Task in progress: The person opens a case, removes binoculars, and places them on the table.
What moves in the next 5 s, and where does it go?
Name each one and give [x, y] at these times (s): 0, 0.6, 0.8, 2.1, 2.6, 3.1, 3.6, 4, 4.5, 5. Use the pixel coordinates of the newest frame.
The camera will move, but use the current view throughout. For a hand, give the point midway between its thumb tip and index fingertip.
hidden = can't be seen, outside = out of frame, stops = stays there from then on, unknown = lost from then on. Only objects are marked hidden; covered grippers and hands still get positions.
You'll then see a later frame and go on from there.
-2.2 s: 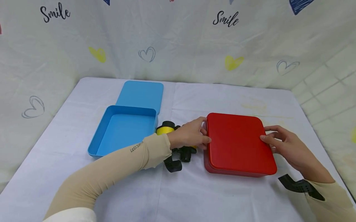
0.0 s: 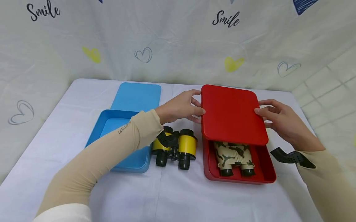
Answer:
red square case lid: [233, 114] [230, 105] [229, 103] [225, 93] [223, 97] [223, 102] [223, 104] stops
left hand: [208, 101] [208, 94] [207, 93] [206, 85] [205, 88] [210, 91] [212, 96] [210, 96] [209, 92] [214, 100]
right hand: [261, 107] [258, 99] [257, 97] [250, 87] [249, 88] [247, 91] [245, 95] [245, 97] [249, 98] [251, 102]

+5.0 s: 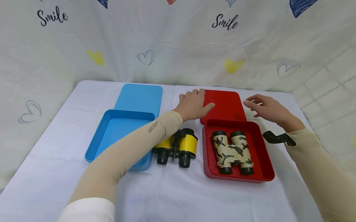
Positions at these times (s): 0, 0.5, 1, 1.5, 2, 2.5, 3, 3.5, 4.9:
left hand: [214, 100] [217, 111] [219, 124] [222, 133] [223, 138] [219, 139] [217, 141] [211, 142] [212, 142]
right hand: [250, 102] [250, 109] [249, 119] [242, 135] [239, 137] [235, 144] [235, 152] [237, 157] [236, 159]

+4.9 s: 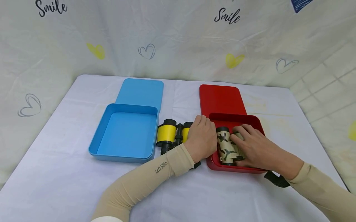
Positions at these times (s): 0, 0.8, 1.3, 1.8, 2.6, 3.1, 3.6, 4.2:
camouflage binoculars: [236, 146] [239, 144] [247, 138] [258, 130] [274, 125] [281, 123] [285, 121] [286, 124]
right hand: [238, 152] [241, 148] [251, 140] [264, 133] [278, 127] [285, 126] [289, 125] [289, 128]

